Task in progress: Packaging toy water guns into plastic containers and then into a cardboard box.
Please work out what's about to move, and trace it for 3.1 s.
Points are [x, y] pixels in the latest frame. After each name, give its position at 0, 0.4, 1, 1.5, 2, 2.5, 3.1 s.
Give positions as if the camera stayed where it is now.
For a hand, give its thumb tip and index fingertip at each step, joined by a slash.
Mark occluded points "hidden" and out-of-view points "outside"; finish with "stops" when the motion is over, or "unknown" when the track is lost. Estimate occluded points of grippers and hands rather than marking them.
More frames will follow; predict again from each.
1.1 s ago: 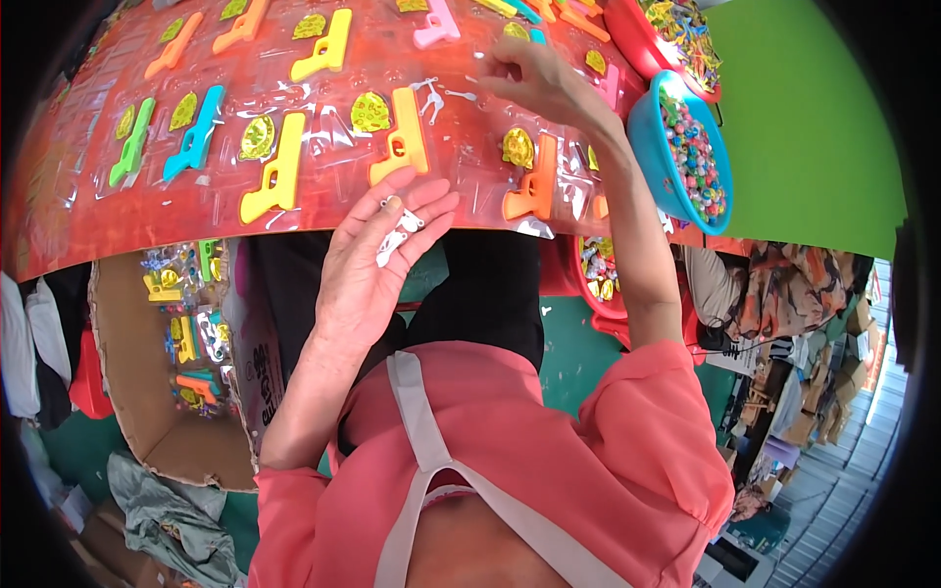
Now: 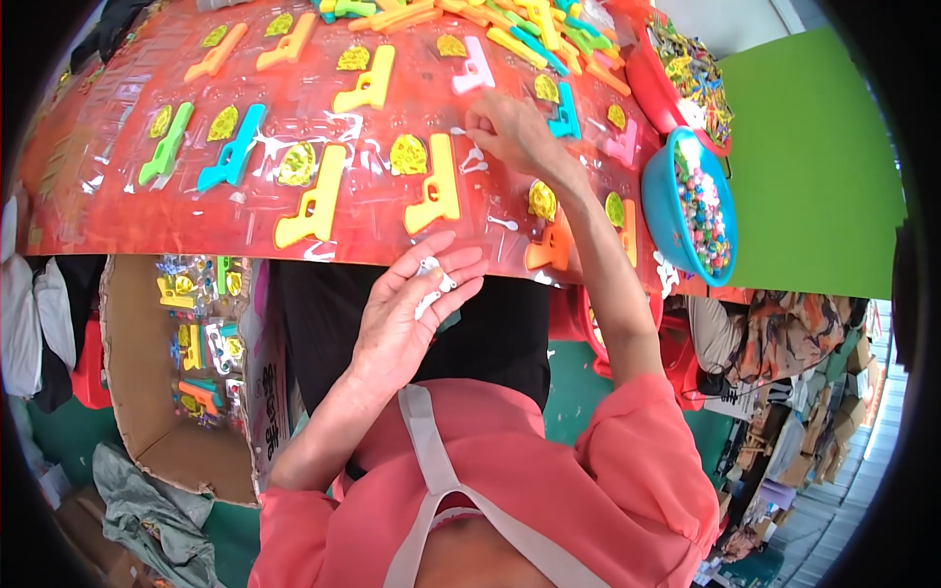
bunch of small white plastic sticks: [434, 285] [433, 282] [431, 283] [410, 292] [392, 303] [408, 303] [435, 301]
small white plastic stick: [459, 131] [433, 64] stops
small white plastic stick: [493, 144] [493, 144] [487, 139] [445, 122] hidden hidden [524, 109]
small white plastic stick: [478, 150] [478, 150] [478, 150] [478, 150] [478, 150] [475, 122] hidden
left hand: [437, 265]/[452, 237] [437, 258]/[450, 230] [435, 266]/[446, 244] [412, 275]/[427, 259] [395, 284]/[409, 281] [417, 289]/[426, 280] [441, 287]/[449, 281]
right hand: [475, 130]/[479, 125] [446, 65]/[449, 58] [494, 138]/[498, 130] [455, 127]/[457, 119] [480, 116]/[485, 108] [477, 122]/[484, 116] [596, 202]/[598, 197]

